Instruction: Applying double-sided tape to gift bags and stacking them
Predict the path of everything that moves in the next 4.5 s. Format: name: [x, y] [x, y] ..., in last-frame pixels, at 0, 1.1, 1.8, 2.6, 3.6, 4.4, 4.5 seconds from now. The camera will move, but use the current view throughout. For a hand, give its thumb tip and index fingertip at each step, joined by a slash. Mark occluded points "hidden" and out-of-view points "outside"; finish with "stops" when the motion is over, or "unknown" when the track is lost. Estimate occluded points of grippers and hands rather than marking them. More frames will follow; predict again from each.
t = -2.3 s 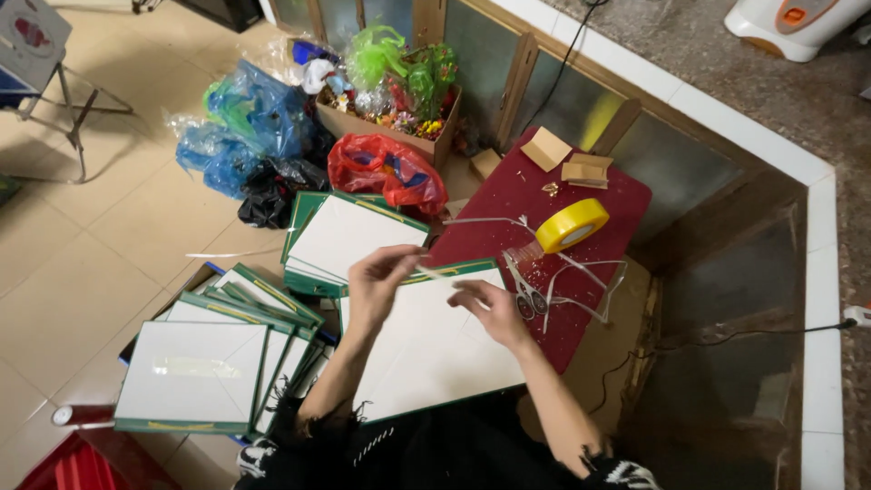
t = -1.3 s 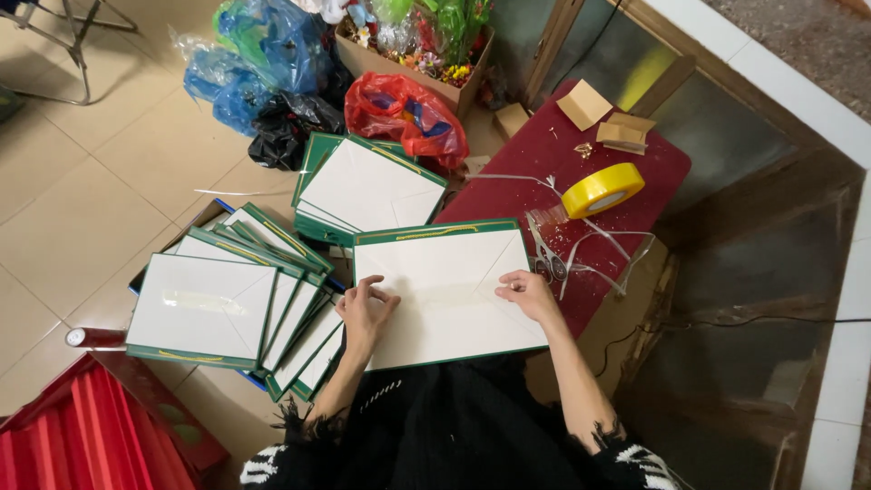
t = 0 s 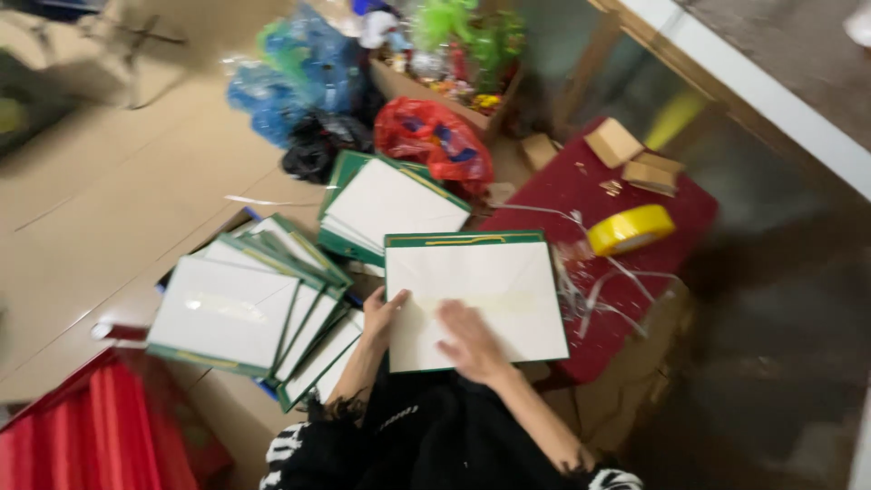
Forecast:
green and white gift bag: [474, 302] [222, 319] stops
green and white gift bag: [399, 206] [399, 206] [403, 186] [402, 199] [462, 316] [470, 332] [467, 326]
clear tape strip: [470, 310] [218, 326] stops
left hand: [408, 292]/[399, 289] [370, 302]/[363, 298] [422, 256]/[422, 236] [428, 254]/[425, 247] [475, 325]/[470, 307] [504, 311]/[502, 296] [520, 285]/[515, 270]
right hand: [434, 343]/[437, 310] [475, 258]/[475, 245] [468, 243]/[468, 233] [473, 239]/[472, 228] [536, 320]/[540, 306] [559, 309]/[569, 296] [565, 311]/[572, 294]

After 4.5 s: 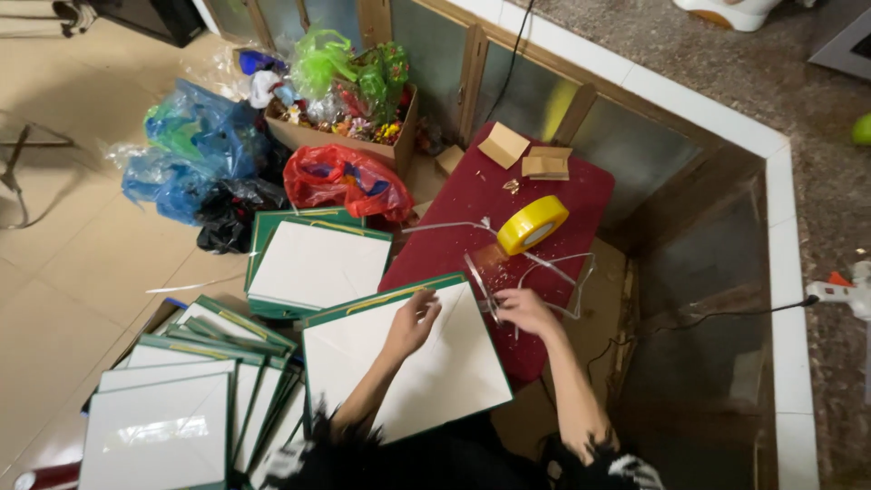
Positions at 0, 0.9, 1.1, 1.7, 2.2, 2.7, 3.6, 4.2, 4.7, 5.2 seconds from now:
metal scissors: [486, 295] [535, 272] [536, 267] [542, 261] [548, 270] [501, 312] [500, 277] [503, 292] stops
clear tape strip: hidden hidden hidden [488, 258] [446, 264] [435, 267] [390, 281] [392, 315] [402, 346] [401, 356]
left hand: [439, 305]/[434, 292] [497, 263]/[489, 253] [507, 268]/[505, 266] [483, 267]/[474, 269] [396, 276]/[396, 278] [390, 289]/[389, 288] [375, 279]/[379, 271] [281, 301]/[337, 296] [353, 356]/[343, 362] [351, 369]/[336, 374]
right hand: [493, 316]/[497, 297] [536, 283]/[540, 266] [535, 278]/[540, 262] [541, 268]/[546, 255] [541, 265]/[543, 261] [510, 315]/[491, 325] [470, 296]/[473, 281] [427, 320]/[420, 319] [444, 337]/[445, 330] [437, 345]/[443, 339]

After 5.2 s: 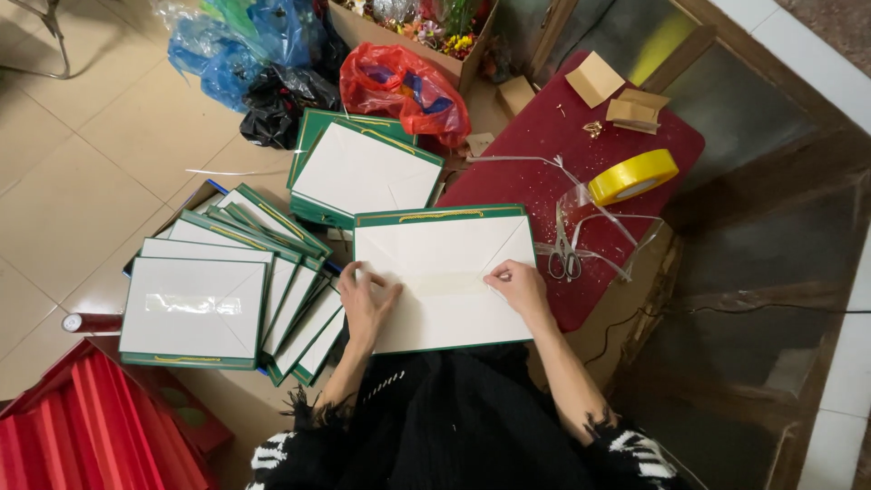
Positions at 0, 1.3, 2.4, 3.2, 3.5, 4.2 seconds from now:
green and white gift bag: [444, 279] [278, 228] [203, 274] stops
green and white gift bag: [366, 173] [366, 173] [360, 148] [350, 117] [375, 226] [457, 286]
metal scissors: [562, 252] [562, 252] [562, 252] [562, 252] [562, 252] [550, 229]
clear tape strip: [442, 284] [287, 232] [207, 275] stops
left hand: [400, 287]/[383, 288] [260, 286]/[259, 297] [402, 201]/[396, 179] [362, 183]/[356, 147] [447, 274]/[440, 224] [509, 260]/[510, 235]
right hand: [484, 280]/[490, 276] [457, 207]/[461, 190] [447, 168]/[447, 158] [437, 167]/[439, 172] [428, 210]/[422, 192] [548, 250]/[559, 239]

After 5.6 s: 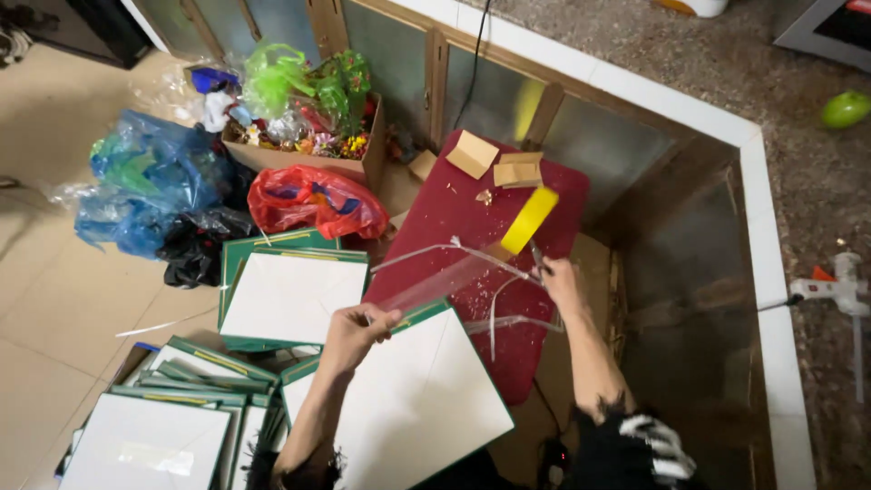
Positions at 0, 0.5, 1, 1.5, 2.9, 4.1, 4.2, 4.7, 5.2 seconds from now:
green and white gift bag: [401, 402] [401, 402] [401, 402] [401, 402] [397, 393] [399, 325] [399, 326] [373, 317] [144, 390]
yellow tape roll: [528, 220] [511, 228] stops
metal scissors: [539, 263] [526, 308] [477, 305] hidden [497, 291] stops
clear tape strip: [442, 283] [428, 282] [412, 297] [382, 317] [401, 389] [400, 331] [397, 332] [374, 324] [153, 383]
left hand: [403, 318]/[392, 326] [393, 306]/[384, 314] [400, 327]/[389, 330] [351, 328]/[355, 321] [347, 423]/[336, 422] [339, 357]/[316, 349] [339, 355]/[319, 349] [314, 353]/[301, 353] [169, 458]/[182, 449]
right hand: [536, 271]/[539, 259] [527, 306]/[512, 313] [471, 311]/[478, 322] [441, 316]/[440, 296] [446, 376]/[446, 369] [377, 357]/[368, 334] [427, 323]/[425, 301] [365, 366]/[355, 364] [434, 311]/[427, 297]

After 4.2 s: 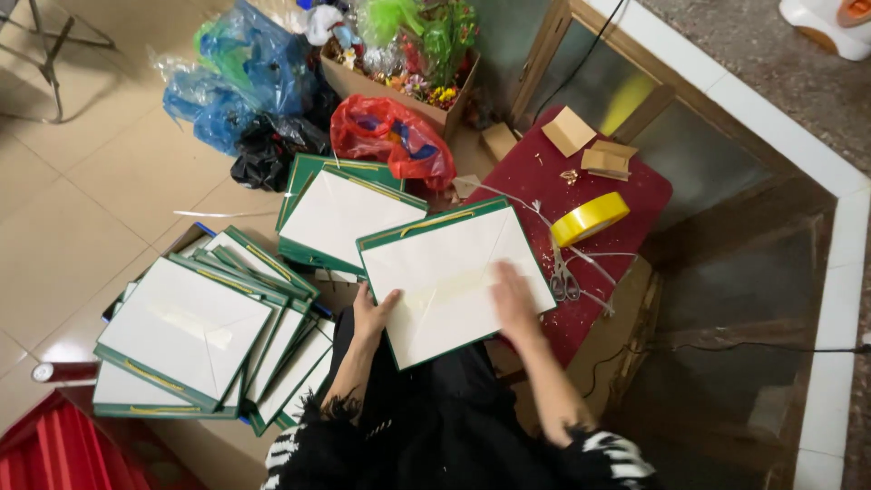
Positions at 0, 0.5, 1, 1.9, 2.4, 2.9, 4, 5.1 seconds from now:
green and white gift bag: [456, 282] [432, 267] [208, 276] [222, 320] stops
green and white gift bag: [346, 218] [346, 218] [346, 218] [346, 218] [354, 207] [353, 210] [426, 322] [442, 322]
metal scissors: [562, 276] [562, 276] [562, 276] [562, 276] [562, 276] [562, 276] [562, 276] [555, 310]
clear tape strip: [452, 287] [431, 274] [216, 272] [230, 318] stops
left hand: [399, 292]/[378, 282] [378, 283]/[364, 280] [228, 341]/[237, 337] [383, 275]/[377, 254] [395, 263]/[395, 246] [398, 265]/[397, 267] [477, 356]/[479, 335] [551, 248]/[548, 248]
right hand: [493, 284]/[495, 263] [423, 309]/[413, 305] [498, 276]/[494, 261] [448, 225]/[453, 205] [447, 225]/[452, 203] [448, 222]/[450, 202] [510, 313]/[508, 292] [571, 326]/[561, 303]

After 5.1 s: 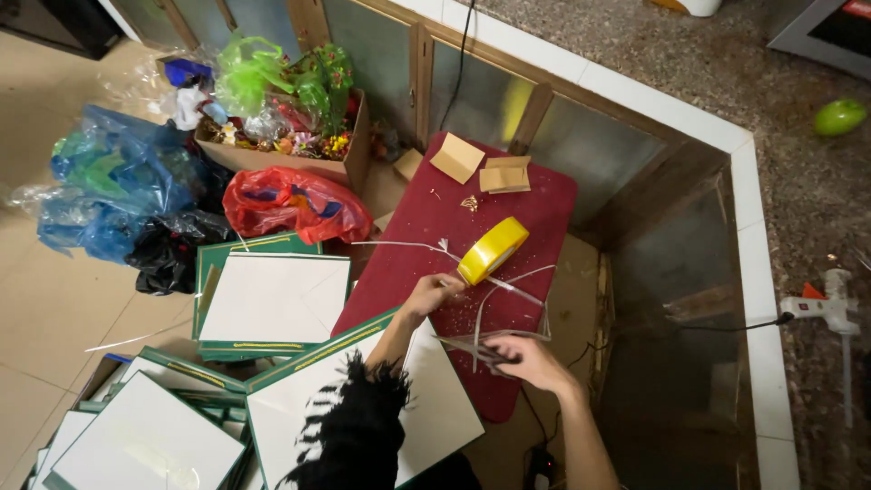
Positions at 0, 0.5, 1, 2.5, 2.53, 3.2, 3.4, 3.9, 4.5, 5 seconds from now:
green and white gift bag: [367, 406] [367, 406] [367, 406] [367, 406] [367, 406] [367, 406] [367, 406] [371, 394] [361, 363] [209, 350]
yellow tape roll: [493, 250] [493, 248] [501, 223] [492, 225] stops
metal scissors: [483, 353] [505, 282] [519, 263] [475, 309] stops
clear tape strip: hidden [450, 286] [405, 298] [332, 358] [331, 359] [354, 384] [360, 391] [369, 392] [367, 369] [213, 354]
left hand: [465, 288]/[465, 286] [447, 302]/[439, 306] [357, 347]/[353, 354] [301, 363]/[316, 368] [294, 363]/[312, 370] [294, 410]/[286, 404] [277, 426]/[271, 425] [297, 425]/[282, 420] [292, 390]/[278, 389] [178, 450]/[183, 439]
right hand: [500, 367]/[486, 344] [510, 293]/[507, 274] [517, 273]/[520, 261] [342, 430]/[351, 334] [339, 420]/[345, 342] [415, 377]/[409, 367] [431, 367]/[429, 361] [433, 371]/[440, 366] [327, 416]/[315, 386] [449, 329]/[451, 304]

